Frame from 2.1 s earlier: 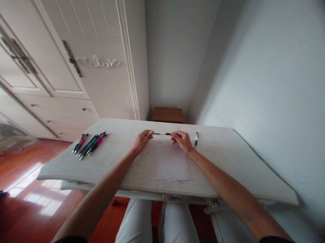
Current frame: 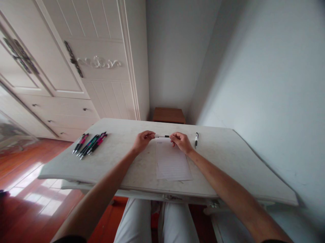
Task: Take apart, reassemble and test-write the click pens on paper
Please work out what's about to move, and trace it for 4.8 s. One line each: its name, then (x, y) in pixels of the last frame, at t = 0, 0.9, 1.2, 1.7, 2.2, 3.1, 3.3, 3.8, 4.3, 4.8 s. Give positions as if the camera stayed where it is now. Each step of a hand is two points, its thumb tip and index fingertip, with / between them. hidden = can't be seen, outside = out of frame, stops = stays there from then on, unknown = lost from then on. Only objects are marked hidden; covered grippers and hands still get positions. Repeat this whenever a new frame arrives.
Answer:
right hand: (169, 136)/(171, 139) (172, 132)/(172, 139) (183, 130)/(181, 128) (178, 135)/(176, 135) (174, 136)/(174, 135) stops

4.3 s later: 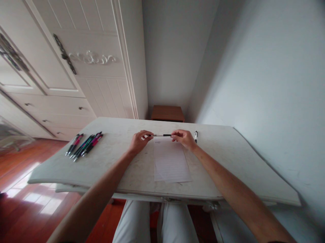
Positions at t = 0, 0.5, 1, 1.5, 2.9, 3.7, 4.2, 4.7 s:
white click pen with black grip: (160, 136) (161, 134) (161, 135) (162, 134) (163, 135) (163, 135) (159, 137) (163, 147)
left hand: (152, 136)/(154, 135) (154, 136)/(152, 130) (153, 136)/(153, 135) (151, 133)/(151, 139) (156, 137)/(153, 135) (155, 136)/(154, 136) (151, 130)/(151, 131) (158, 135)/(159, 131)
right hand: (171, 136)/(172, 136) (171, 134)/(172, 135) (172, 134)/(173, 135) (173, 133)/(173, 135) (174, 130)/(175, 136) (173, 131)/(176, 139) (167, 139)/(166, 142) (163, 150)/(161, 130)

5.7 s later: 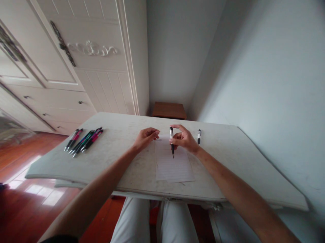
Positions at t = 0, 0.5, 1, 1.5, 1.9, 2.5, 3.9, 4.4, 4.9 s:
white click pen with black grip: (172, 141) (171, 142) (181, 135) (180, 140) (180, 140) (186, 136) (176, 132) (174, 137) (174, 138)
left hand: (160, 132)/(159, 134) (160, 133)/(159, 135) (160, 135)/(159, 137) (159, 134)/(158, 137) (159, 135)/(159, 137) (159, 135)/(159, 137) (158, 139)/(160, 138) stops
right hand: (170, 141)/(170, 127) (170, 142)/(169, 127) (182, 125)/(183, 137) (183, 125)/(183, 138) (183, 126)/(181, 138) (193, 121)/(185, 129) (173, 132)/(171, 132) (168, 140)/(167, 140) (168, 140)/(167, 141)

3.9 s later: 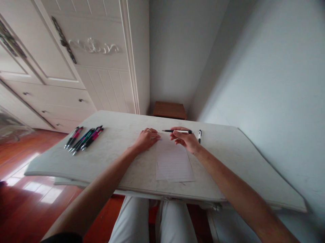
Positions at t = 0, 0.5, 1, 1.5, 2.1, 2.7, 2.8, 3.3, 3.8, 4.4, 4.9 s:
right hand: (174, 132)/(172, 132) (169, 139)/(168, 139) (169, 139)/(167, 140) (169, 138)/(168, 141) (168, 138)/(168, 139) (170, 139)/(169, 141) (170, 138)/(170, 141) (170, 138)/(171, 141) (172, 137)/(173, 140) (174, 135)/(174, 139) (175, 135)/(175, 139)

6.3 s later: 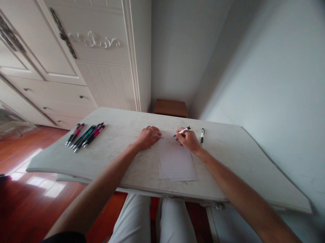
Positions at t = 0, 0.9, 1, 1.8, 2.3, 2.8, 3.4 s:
white click pen with black grip: (182, 132) (191, 125) (195, 122) (198, 121) (206, 133) stops
right hand: (176, 133)/(176, 136) (184, 124)/(185, 130) (188, 121)/(188, 124) (195, 118)/(203, 111) (205, 128)/(206, 133) (209, 133)/(209, 133) (206, 131)/(207, 134)

